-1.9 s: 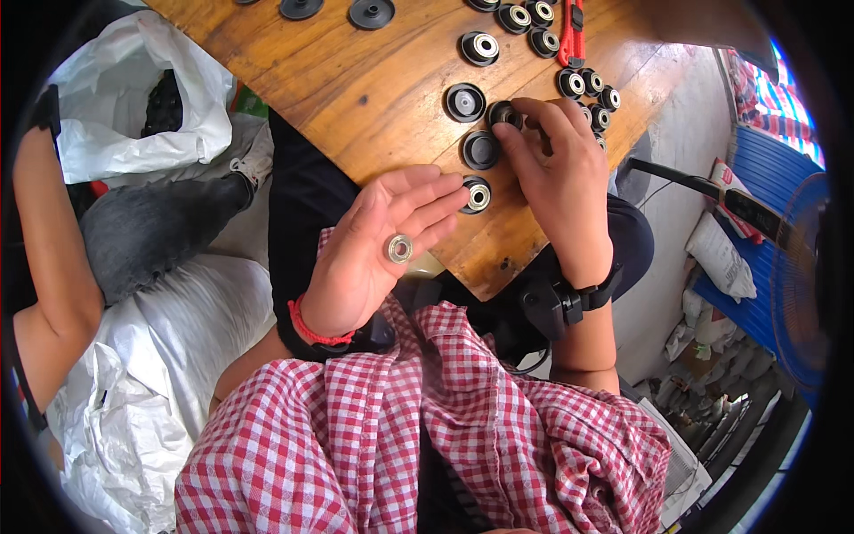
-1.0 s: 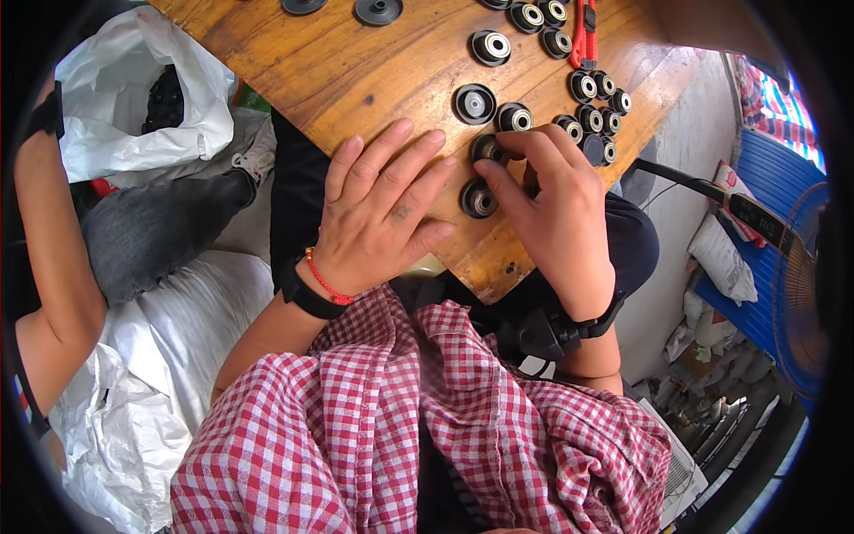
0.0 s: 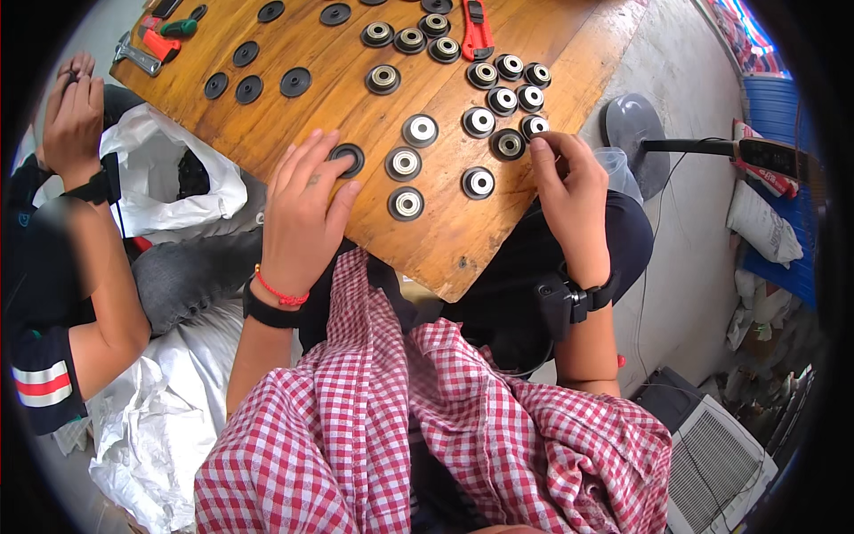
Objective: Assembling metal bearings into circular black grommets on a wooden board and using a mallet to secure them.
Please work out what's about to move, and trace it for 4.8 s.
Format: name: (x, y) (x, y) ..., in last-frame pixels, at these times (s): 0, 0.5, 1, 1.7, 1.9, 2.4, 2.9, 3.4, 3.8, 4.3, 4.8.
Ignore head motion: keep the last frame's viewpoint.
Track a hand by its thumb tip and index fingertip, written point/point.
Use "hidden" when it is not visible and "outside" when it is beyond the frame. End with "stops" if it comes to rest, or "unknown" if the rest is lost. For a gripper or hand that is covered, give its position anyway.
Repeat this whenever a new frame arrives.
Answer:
amber-headed mallet: hidden hidden hidden hidden hidden (605, 239) (585, 202) (635, 193) (545, 212) (513, 225) (542, 221)
empty black grommet: (346, 160) (336, 192) (439, 263) hidden hidden hidden hidden hidden hidden hidden hidden
black grommet with bearing: (406, 204) (406, 204) (406, 204) (406, 204) (406, 204) (406, 204) (406, 204) (448, 179) (479, 187) stops
black grommet with bearing: (478, 182) (478, 182) (478, 182) (478, 182) (478, 182) (478, 182) (478, 182) (478, 182) (478, 182) (478, 182) (505, 181)
left hand: (345, 182)/(344, 160) (356, 207)/(332, 171) (458, 278)/(463, 248) unknown
right hand: (532, 147)/(535, 144) (608, 126)/(603, 115) (656, 214)/(648, 209) (566, 220)/(568, 222) (577, 206)/(577, 207) (614, 241)/(627, 245) (569, 209)/(565, 216) (620, 209)/(620, 190) (535, 229)/(525, 220) (519, 244)/(515, 231) (544, 231)/(525, 228)

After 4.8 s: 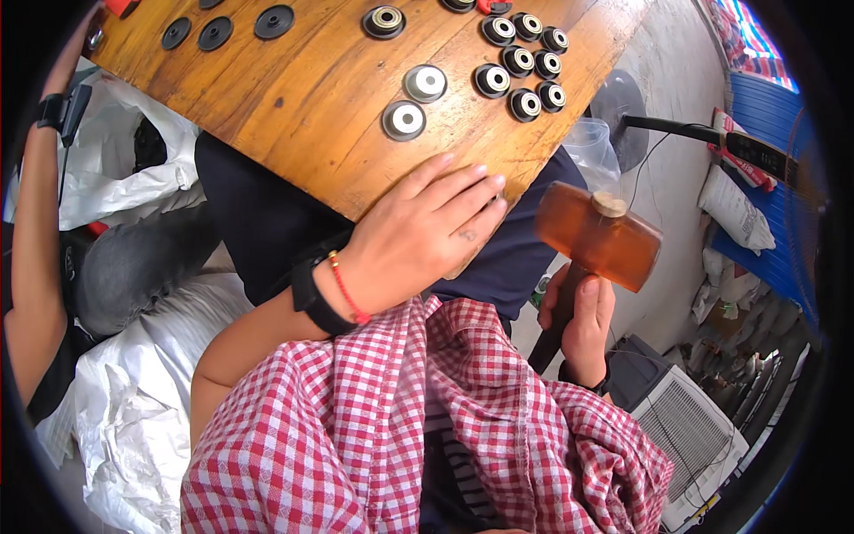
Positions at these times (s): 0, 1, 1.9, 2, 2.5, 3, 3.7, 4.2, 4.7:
amber-headed mallet: (594, 251) (575, 224) (657, 216) (663, 213) (682, 198) (691, 237) (663, 223) (667, 226) (753, 224)
black grommet with bearing: (321, 291) (475, 209) (426, 156) (346, 87) (237, 10) stops
left hand: (476, 238)/(502, 199) (495, 237)/(500, 179) (551, 174)/(546, 133) (513, 97)/(495, 52) (648, 287)/(680, 224) (614, 370)/(684, 294) (594, 395)/(673, 327) (627, 376)/(709, 290) (630, 404)/(657, 309)
right hand: (595, 273)/(565, 261) (577, 251)/(566, 240) (654, 231)/(634, 221) (654, 224)/(640, 216) (675, 208)/(682, 201) (678, 214)/(695, 211) (666, 240)/(660, 247) (645, 230)/(647, 235) (727, 245)/(719, 221)

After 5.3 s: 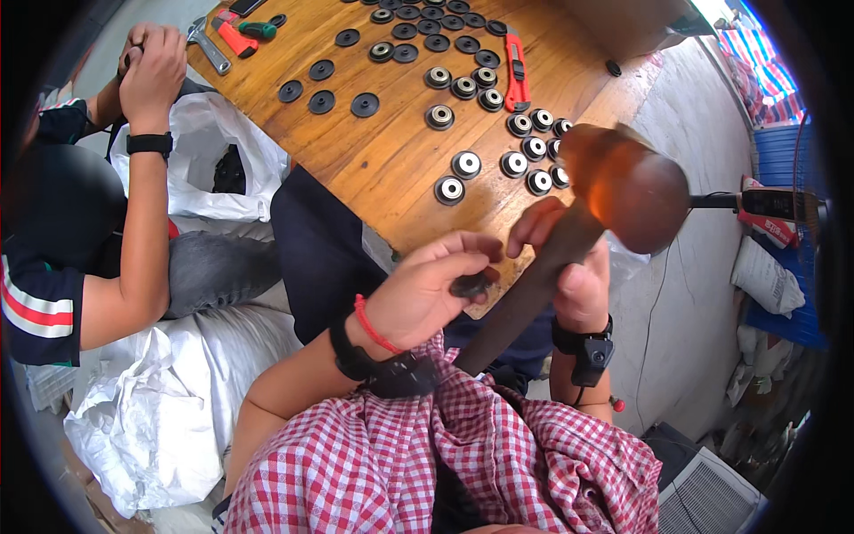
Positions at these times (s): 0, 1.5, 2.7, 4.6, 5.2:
amber-headed mallet: (603, 207) (612, 156) (488, 251) (522, 241) (518, 246)
small metal bearing: (448, 190) (440, 214) hidden hidden hidden
black grommet with bearing: (470, 283) (439, 154) stops
black grommet with bearing: (448, 191) (440, 214) hidden hidden hidden
black grommet with bearing: (439, 116) (439, 116) (439, 116) (439, 116) (415, 207)
left hand: (474, 243)/(494, 235) (412, 192)/(425, 153) (440, 270)/(425, 202) (424, 221)/(426, 179) (417, 222)/(423, 183)
right hand: (575, 275)/(538, 230) (589, 194)/(575, 176) (492, 277)/(485, 255) (506, 263)/(507, 259) (505, 266)/(504, 265)

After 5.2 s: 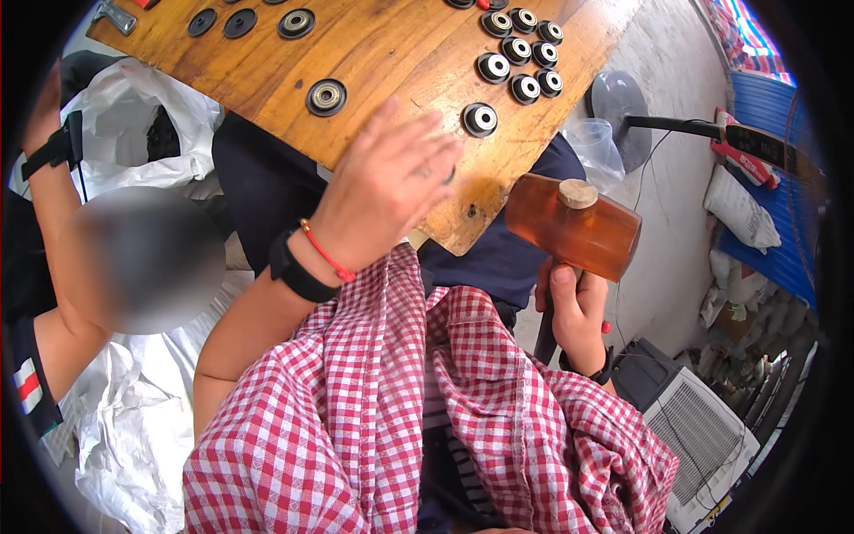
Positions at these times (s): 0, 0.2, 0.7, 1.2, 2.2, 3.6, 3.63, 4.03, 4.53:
amber-headed mallet: (571, 238) (580, 247) (607, 222) (602, 219) (702, 276) (573, 220) (576, 226) (551, 216) (543, 210)
black grommet with bearing: (447, 174) (487, 211) (487, 211) (475, 175) (412, 34) stops
black grommet with bearing: (492, 67) (492, 67) (492, 67) (492, 67) (492, 67) (464, 157) (478, 169) hidden hidden
left hand: (443, 190)/(460, 137) (479, 243)/(494, 161) (470, 245)/(472, 147) (465, 200)/(485, 144) (471, 245)/(471, 155) (454, 231)/(489, 165) (456, 249)/(495, 181) (482, 238)/(480, 137) (490, 216)/(515, 115)
right hand: (559, 265)/(546, 252) (566, 281)/(562, 261) (564, 275)/(567, 244) (588, 242)/(572, 233) (632, 303)/(608, 259) (566, 253)/(556, 246) (562, 254)/(555, 247) (553, 258)/(565, 241) (544, 244)/(551, 237)

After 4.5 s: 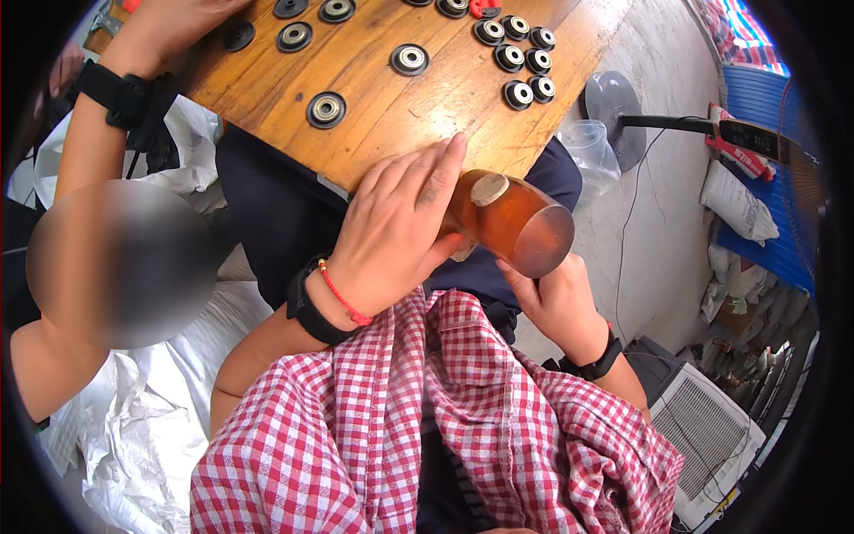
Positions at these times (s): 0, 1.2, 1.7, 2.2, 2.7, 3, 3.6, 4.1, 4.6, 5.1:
amber-headed mallet: (511, 224) (656, 274) (601, 216) (564, 225) (542, 234) (507, 238) (563, 215) (551, 226) (539, 241) (517, 223)
black grommet with bearing: (518, 93) (518, 93) (445, 204) (398, 58) stops
black grommet with bearing: (540, 88) (540, 88) (540, 88) (479, 152) (424, 213) stops
black grommet with bearing: (508, 57) (508, 57) (508, 57) (508, 57) (508, 57) (508, 57) (508, 57) (508, 57) (422, 181) (401, 93)
left hand: (456, 237)/(464, 137) (445, 259)/(420, 178) (448, 252)/(442, 176) (445, 163)/(462, 109) (420, 271)/(440, 209) (432, 260)/(411, 179) (436, 244)/(420, 156) (372, 117)/(383, 79) (415, 240)/(430, 200) (439, 258)/(427, 186)
right hand: (512, 259)/(523, 249) (588, 289)/(584, 248) (571, 256)/(558, 240) (551, 252)/(542, 236) (536, 265)/(525, 255) (510, 285)/(513, 273) (540, 257)/(538, 242) (548, 255)/(537, 239) (532, 274)/(524, 261) (516, 267)/(525, 265)

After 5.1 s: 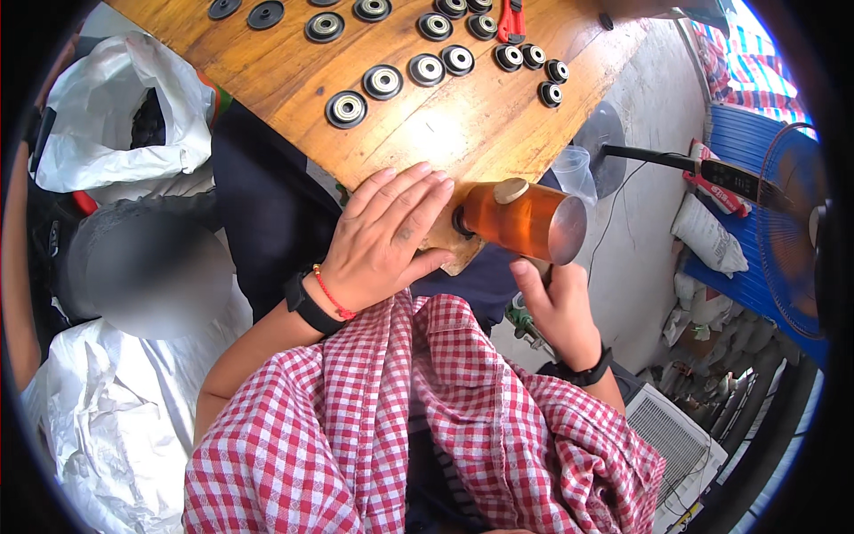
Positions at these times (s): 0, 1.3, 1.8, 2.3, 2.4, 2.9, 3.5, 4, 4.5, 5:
amber-headed mallet: (524, 224) (568, 228) (563, 230) (550, 234) (607, 230) (621, 233) (567, 229) (564, 238) (604, 251) (505, 228)
black grommet with bearing: (550, 93) (486, 41) (479, 112) (466, 201) stops
left hand: (448, 252)/(446, 180) (482, 108)/(493, 67) (513, 132)/(519, 88) (439, 254)/(455, 177) (440, 252)/(441, 171) (440, 246)/(433, 164) (440, 193)/(453, 160) (447, 171)/(468, 116) (436, 240)/(423, 170) (440, 245)/(428, 177)
right hand: (521, 267)/(529, 266) (552, 258)/(540, 253) (545, 262)/(533, 263) (537, 270)/(539, 257) (573, 279)/(573, 258) (562, 279)/(564, 256) (556, 252)/(547, 248) (545, 262)/(538, 256) (544, 280)/(553, 257) (513, 275)/(526, 249)

